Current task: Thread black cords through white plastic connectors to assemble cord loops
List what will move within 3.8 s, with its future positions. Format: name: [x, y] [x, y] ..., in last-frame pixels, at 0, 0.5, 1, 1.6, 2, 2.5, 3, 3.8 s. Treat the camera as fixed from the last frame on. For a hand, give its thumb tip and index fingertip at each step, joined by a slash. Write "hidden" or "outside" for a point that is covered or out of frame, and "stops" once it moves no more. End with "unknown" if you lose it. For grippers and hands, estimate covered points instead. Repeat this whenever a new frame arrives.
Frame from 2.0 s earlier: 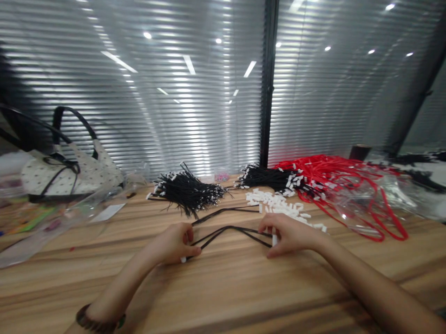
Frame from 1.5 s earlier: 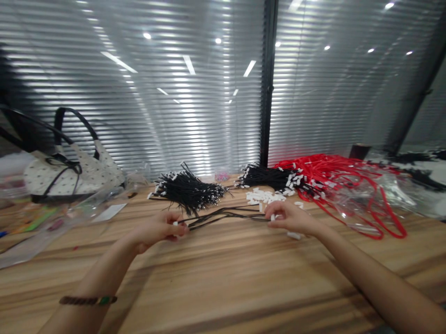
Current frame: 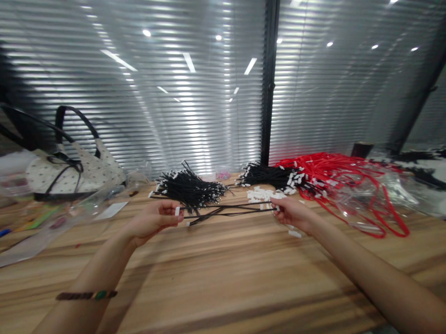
black cord loop with white connectors: [227, 211] [227, 225] [228, 214] [230, 210] [231, 208] [231, 208] [231, 207] [228, 204]
left hand: [188, 219]/[178, 215] [188, 231]/[184, 226] [188, 229]/[184, 225] [188, 225]/[188, 215] [188, 224]/[188, 211] [188, 221]/[187, 210] [191, 216]/[190, 208] [189, 205]/[186, 201]
right hand: [268, 200]/[274, 204] [266, 209]/[271, 216] [271, 200]/[274, 208] [273, 196]/[277, 204] [275, 193]/[279, 201] [273, 194]/[278, 203] [273, 194]/[278, 203] [273, 191]/[275, 196]

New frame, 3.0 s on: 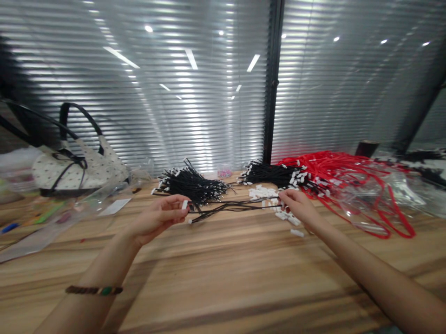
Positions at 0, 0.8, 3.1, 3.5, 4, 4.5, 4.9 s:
black cord loop with white connectors: [233, 205] [230, 202] [219, 204] [220, 204] [218, 204] [228, 242] [234, 258]
left hand: [193, 213]/[192, 205] [191, 202]/[188, 198] [184, 201]/[178, 196] [184, 202]/[181, 201] [183, 204]/[177, 200] unknown
right hand: [275, 193]/[280, 201] [276, 190]/[277, 195] [270, 193]/[272, 200] [273, 190]/[272, 198] [275, 199]/[272, 197] [271, 202]/[265, 199] [268, 206]/[266, 207]

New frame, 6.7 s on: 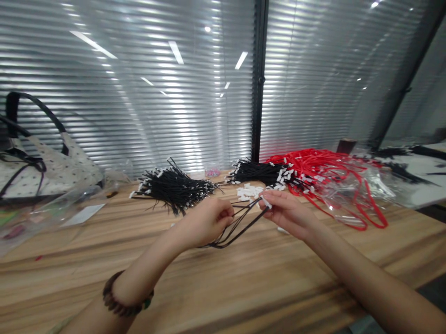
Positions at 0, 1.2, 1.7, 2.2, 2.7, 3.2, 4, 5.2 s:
black cord loop with white connectors: [224, 240] [237, 216] [238, 218] [238, 217] [237, 206] [237, 205] [229, 185] [228, 182]
left hand: [232, 219]/[230, 228] [211, 229]/[208, 230] [204, 235]/[206, 234] [205, 235]/[207, 231] [221, 220]/[209, 233] [210, 225]/[198, 227] [190, 178]/[183, 178] [178, 184]/[178, 169]
right hand: [263, 195]/[262, 197] [278, 178]/[282, 177] [278, 179]/[282, 179] [280, 179]/[284, 178] [282, 178]/[287, 177] [280, 182]/[283, 180] [274, 185]/[277, 182] [276, 183]/[279, 181]

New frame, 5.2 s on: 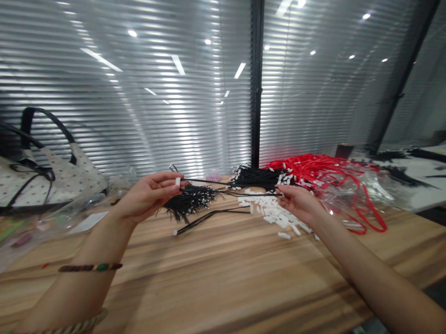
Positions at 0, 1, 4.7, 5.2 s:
black cord loop with white connectors: [229, 188] [217, 193] [186, 255] [186, 259]
left hand: [182, 191]/[181, 177] [180, 192]/[178, 186] unknown
right hand: [276, 188]/[278, 186] [270, 196]/[267, 193] [243, 235]/[244, 235] [242, 236]/[242, 236]

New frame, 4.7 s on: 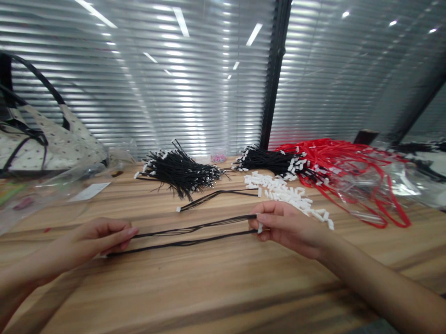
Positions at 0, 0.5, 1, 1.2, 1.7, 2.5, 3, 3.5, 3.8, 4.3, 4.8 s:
black cord loop with white connectors: [190, 235] [189, 236] [193, 233] [195, 231] [198, 231] [197, 238] [198, 243] [195, 237] [197, 235] [195, 228] [200, 225]
right hand: [256, 218]/[255, 219] [251, 219]/[251, 219] [252, 211]/[256, 210] [249, 213]/[258, 209] [251, 207]/[261, 213] [251, 208]/[264, 220] [252, 209]/[263, 217] [247, 216]/[256, 220] [246, 218]/[250, 222] [245, 211]/[255, 218] [248, 206]/[257, 213]

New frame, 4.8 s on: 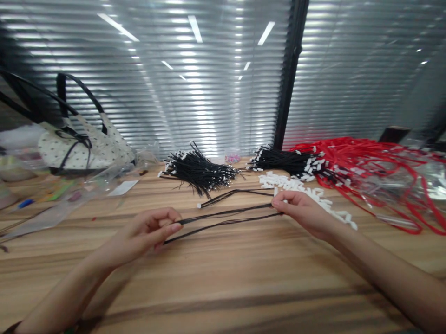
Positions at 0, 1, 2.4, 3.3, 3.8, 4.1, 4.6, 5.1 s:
black cord loop with white connectors: [223, 218] [239, 223] [245, 205] [235, 210] [234, 197] [221, 187] [228, 191] [229, 218]
left hand: [183, 225]/[177, 233] [231, 222]/[225, 226] [228, 203]/[223, 211] [210, 211]/[209, 216] [201, 189]/[199, 193] [186, 167]/[170, 168] [194, 169]/[183, 179] [203, 179]/[201, 184]
right hand: [269, 203]/[277, 210] [256, 223]/[257, 233] [262, 208]/[269, 215] [261, 207]/[266, 218] [262, 198]/[269, 203] [267, 187]/[271, 187] [271, 185]/[274, 185] [259, 197]/[259, 208]

